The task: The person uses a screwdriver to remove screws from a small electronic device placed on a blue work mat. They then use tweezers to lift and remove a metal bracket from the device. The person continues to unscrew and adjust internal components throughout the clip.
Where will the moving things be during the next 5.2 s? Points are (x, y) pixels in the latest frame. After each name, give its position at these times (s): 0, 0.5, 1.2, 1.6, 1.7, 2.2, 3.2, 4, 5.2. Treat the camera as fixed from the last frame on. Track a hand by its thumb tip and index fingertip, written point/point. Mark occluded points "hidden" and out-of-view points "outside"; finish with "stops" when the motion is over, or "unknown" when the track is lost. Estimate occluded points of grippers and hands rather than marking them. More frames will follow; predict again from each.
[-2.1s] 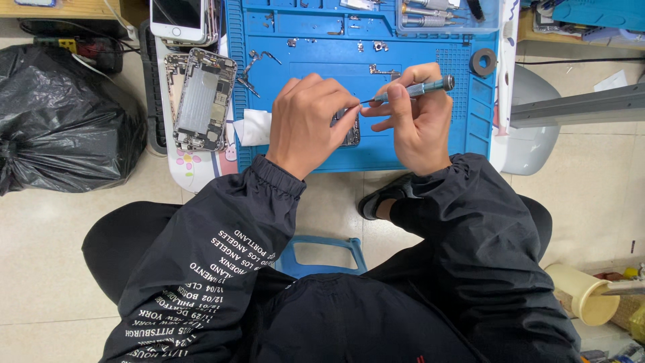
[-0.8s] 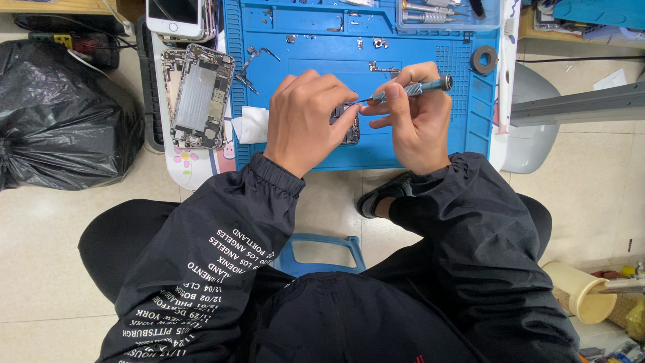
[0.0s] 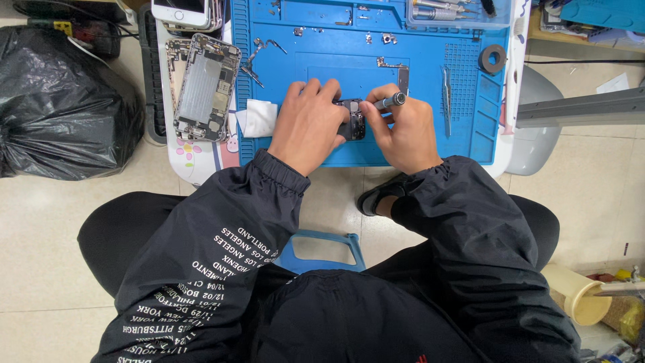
left hand: (341, 136)/(342, 119) (344, 137)/(343, 124) (345, 136)/(339, 123) (347, 137)/(339, 123) (345, 137)/(339, 124) (346, 135)/(339, 123) (338, 135)/(334, 129) (337, 134)/(331, 129) (335, 132)/(330, 132)
right hand: (363, 104)/(369, 107) (361, 106)/(365, 107) (360, 107)/(362, 107) (359, 107)/(363, 107) (359, 106)/(363, 107) (355, 103)/(361, 105) (370, 94)/(365, 83) (361, 98)/(366, 99) (357, 101)/(356, 91)

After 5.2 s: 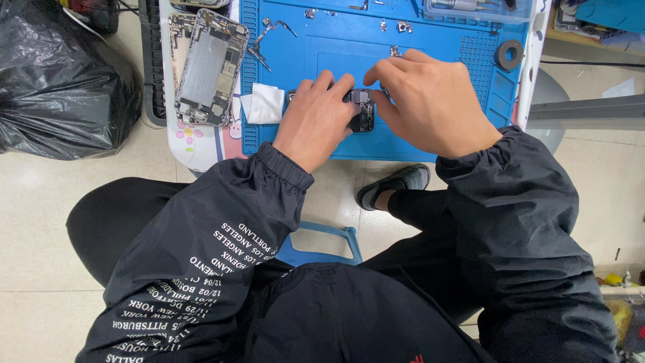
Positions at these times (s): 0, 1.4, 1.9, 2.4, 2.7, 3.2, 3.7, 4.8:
right hand: (371, 90)/(371, 79) (369, 90)/(372, 86) (377, 83)/(383, 89) (367, 88)/(378, 89) (371, 84)/(397, 109) (368, 89)/(378, 89) (370, 92)/(371, 80) (372, 87)/(381, 83)

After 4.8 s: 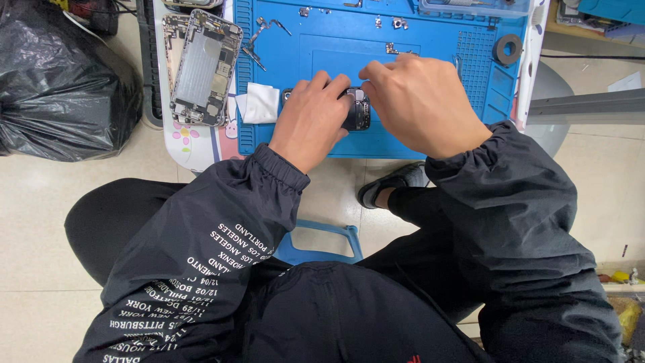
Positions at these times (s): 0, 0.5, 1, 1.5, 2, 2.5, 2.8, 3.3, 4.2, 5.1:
right hand: (367, 86)/(376, 81) (365, 86)/(368, 86) (367, 88)/(367, 83) (364, 88)/(377, 93) (365, 86)/(390, 104) (364, 90)/(379, 94) (373, 85)/(382, 95) (365, 95)/(403, 111) (362, 99)/(378, 90) (359, 89)/(382, 91)

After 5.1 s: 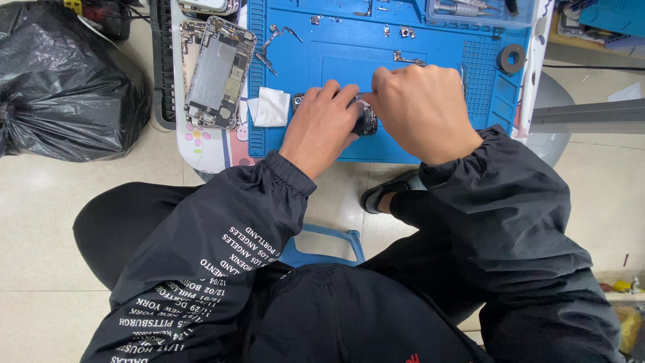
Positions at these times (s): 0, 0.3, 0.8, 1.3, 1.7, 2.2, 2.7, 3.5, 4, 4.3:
blue precision screwdriver: hidden (409, 88) (429, 91) (411, 103) (405, 101) (406, 100) (404, 100) (383, 104) (379, 105) hidden
left hand: (353, 134)/(351, 111) (351, 133)/(349, 114) (352, 131)/(357, 115) (353, 134)/(360, 116) (352, 135)/(361, 116) (352, 134)/(357, 113) (348, 124)/(350, 117) (350, 118)/(350, 116) (353, 131)/(354, 112) (353, 130)/(354, 112)
right hand: (367, 94)/(390, 96) (389, 82)/(395, 75) (409, 87)/(414, 82) (396, 100)/(398, 97) (391, 98)/(393, 97) (392, 98)/(394, 97) (387, 99)/(390, 97) (378, 90)/(419, 119) (385, 105)/(396, 107) (378, 102)/(389, 105)

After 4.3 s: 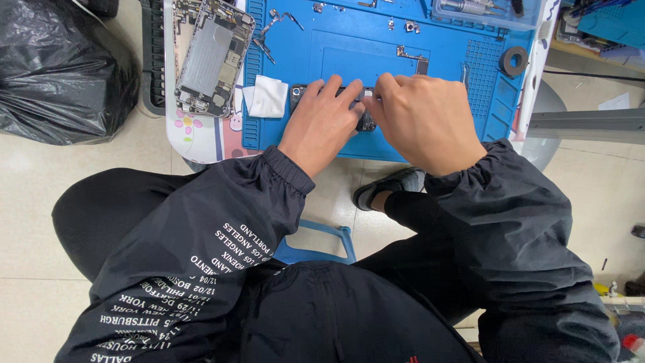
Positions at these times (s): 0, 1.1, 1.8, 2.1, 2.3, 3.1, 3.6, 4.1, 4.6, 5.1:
blue precision screwdriver: hidden hidden hidden (379, 95) (382, 95) (392, 97) (395, 96) (399, 95) stops
right hand: (381, 98)/(393, 102) (386, 93)/(380, 78) (375, 92)/(393, 87) (387, 91)/(381, 89) (381, 91)/(390, 78) (383, 104)/(383, 83) (392, 96)/(386, 85) (392, 99)/(393, 86) (393, 99)/(393, 87) (387, 91)/(391, 80)

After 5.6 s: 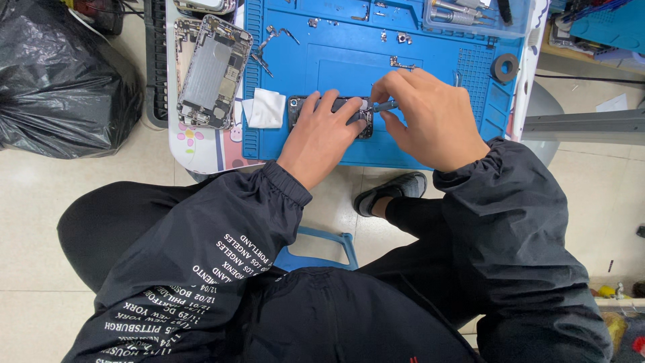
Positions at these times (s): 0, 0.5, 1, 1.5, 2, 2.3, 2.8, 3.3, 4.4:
blue precision screwdriver: (389, 105) (390, 104) (385, 105) (386, 105) (392, 103) (438, 84) (517, 84) (497, 93) hidden
right hand: (391, 108)/(379, 98) (386, 107)/(381, 96) (380, 103)/(375, 92) (388, 105)/(379, 94) (386, 105)/(383, 96) (412, 79)/(423, 74) (518, 93)/(524, 80) (491, 101)/(500, 91) (467, 107)/(458, 100)

